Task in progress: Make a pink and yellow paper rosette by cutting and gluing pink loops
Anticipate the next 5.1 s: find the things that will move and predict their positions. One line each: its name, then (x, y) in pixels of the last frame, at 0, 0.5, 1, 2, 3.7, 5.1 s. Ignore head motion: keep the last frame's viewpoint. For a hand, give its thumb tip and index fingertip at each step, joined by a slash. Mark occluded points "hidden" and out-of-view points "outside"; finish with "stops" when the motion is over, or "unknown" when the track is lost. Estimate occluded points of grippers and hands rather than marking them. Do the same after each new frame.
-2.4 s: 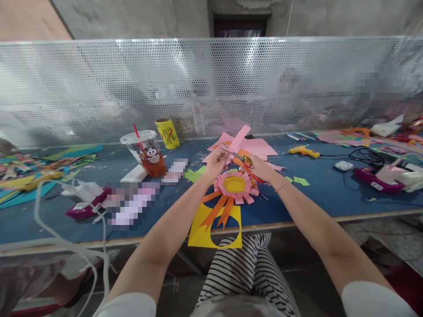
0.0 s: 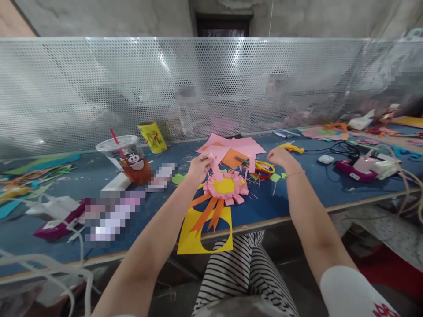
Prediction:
yellow hot glue gun: (291, 148) (287, 148) (278, 146) (252, 140) (269, 154) (270, 156)
pink paper strip: (216, 169) (214, 163) (214, 162) (220, 171) (214, 166) (231, 163)
left hand: (213, 159)/(213, 155) (212, 155)/(207, 155) (214, 158)/(213, 156) (224, 161)/(219, 167) (216, 156)/(214, 157) (230, 165)/(230, 164)
right hand: (269, 159)/(269, 161) (294, 153)/(299, 149) unknown

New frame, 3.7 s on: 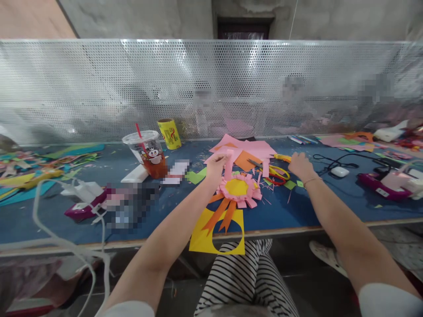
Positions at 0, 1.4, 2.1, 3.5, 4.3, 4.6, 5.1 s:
pink paper strip: (229, 166) (246, 165) stops
left hand: (231, 156)/(229, 158) (245, 166)/(245, 166) (247, 168)/(247, 168) (250, 169)/(248, 167) (249, 166)/(249, 166) (249, 167)/(248, 167) (251, 169)/(249, 169)
right hand: (289, 159)/(292, 157) (247, 167)/(251, 168) (249, 164)/(253, 166) stops

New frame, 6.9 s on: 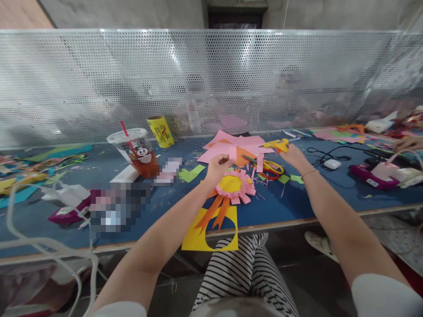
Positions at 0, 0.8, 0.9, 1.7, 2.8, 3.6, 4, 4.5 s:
yellow hot glue gun: (278, 145) (258, 143) (257, 144) (258, 143) (283, 150) (286, 156) stops
pink paper strip: (233, 154) (236, 158) (235, 158) (236, 159) (231, 147) (232, 144) (244, 145) (241, 150)
left hand: (235, 160)/(233, 162) (238, 163)/(235, 164) (238, 163)/(235, 164) (238, 165)/(235, 166) (233, 161)/(231, 152) (230, 165)/(234, 150) (228, 172)/(220, 168) (225, 176)/(224, 165)
right hand: (280, 151)/(282, 150) (257, 153)/(264, 144) (257, 153)/(263, 146) (260, 153)/(265, 143) (277, 153)/(283, 151) (239, 147)/(240, 146) (250, 147)/(253, 147) (243, 154)/(243, 155)

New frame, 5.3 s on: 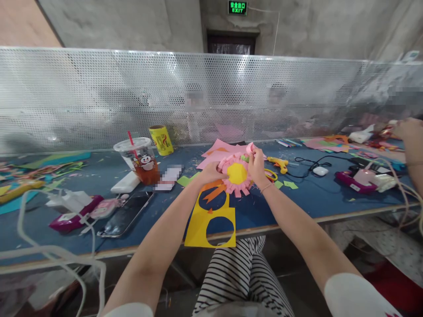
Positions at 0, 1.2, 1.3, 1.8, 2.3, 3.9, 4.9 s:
pink and yellow paper rosette with orange tails: (237, 173) (222, 156) (223, 157) (233, 166) (233, 171) (224, 156) (256, 140)
pink paper strip: (250, 148) (229, 164) (229, 164) hidden hidden (228, 167) hidden
left hand: (228, 176)/(222, 172) (217, 164)/(222, 164) (216, 164)/(222, 164) (223, 167)/(225, 156) (224, 168)/(225, 159) (221, 165)/(224, 166) (182, 162)/(179, 166)
right hand: (252, 154)/(251, 154) (236, 169)/(228, 166) (236, 169)/(229, 160) (243, 157)/(240, 154) (249, 151)/(241, 153) (238, 168)/(231, 163) (268, 143)/(275, 139)

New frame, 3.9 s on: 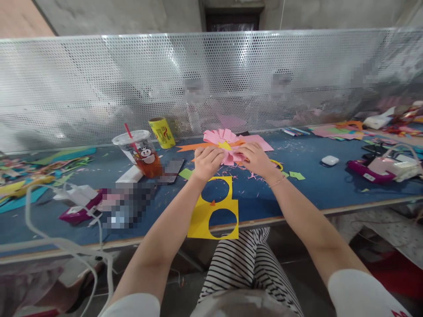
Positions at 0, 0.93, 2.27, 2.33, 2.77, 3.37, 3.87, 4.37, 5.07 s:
pink and yellow paper rosette with orange tails: (225, 147) (260, 128) (234, 178) (234, 178) (234, 178) (234, 180) stops
pink paper strip: hidden (259, 162) (259, 162) (259, 163) (256, 157) (245, 156) (245, 152) (244, 157) (247, 159)
left hand: (222, 157)/(225, 158) (183, 154)/(180, 158) (220, 166)/(217, 167) (221, 168)/(218, 169) (220, 165)/(218, 167) (226, 173)/(225, 169) (223, 173)/(222, 168) (221, 171)/(220, 166) (220, 174)/(221, 171)
right hand: (241, 159)/(233, 153) (273, 131)/(281, 126) (260, 159)/(265, 157) (257, 161)/(263, 158) (257, 160)/(260, 153) (247, 158)/(246, 163) (250, 157)/(247, 157) (247, 163)/(244, 164) (240, 169)/(243, 162)

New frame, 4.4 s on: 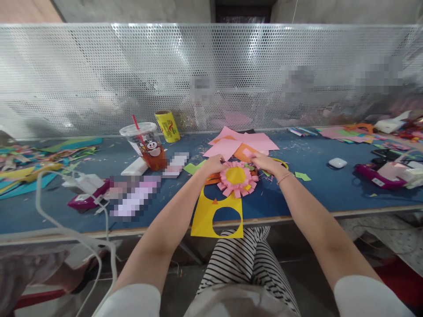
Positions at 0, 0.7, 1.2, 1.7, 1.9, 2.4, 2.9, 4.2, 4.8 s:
pink paper strip: (249, 154) (253, 156) (263, 140) (265, 138) (266, 138) (265, 137) (263, 137) (257, 144) (244, 152)
left hand: (225, 168)/(224, 162) (224, 171)/(225, 167) (226, 165)/(229, 158) (227, 155)/(226, 157) (225, 154)/(224, 155) (231, 155)/(230, 154) unknown
right hand: (251, 160)/(248, 161) (244, 166)/(247, 160) (248, 155)/(259, 150) (250, 155)/(259, 150) (251, 154)/(261, 149) (250, 154)/(260, 149) (248, 153)/(259, 149) (255, 146)/(256, 154) (238, 160)/(241, 157)

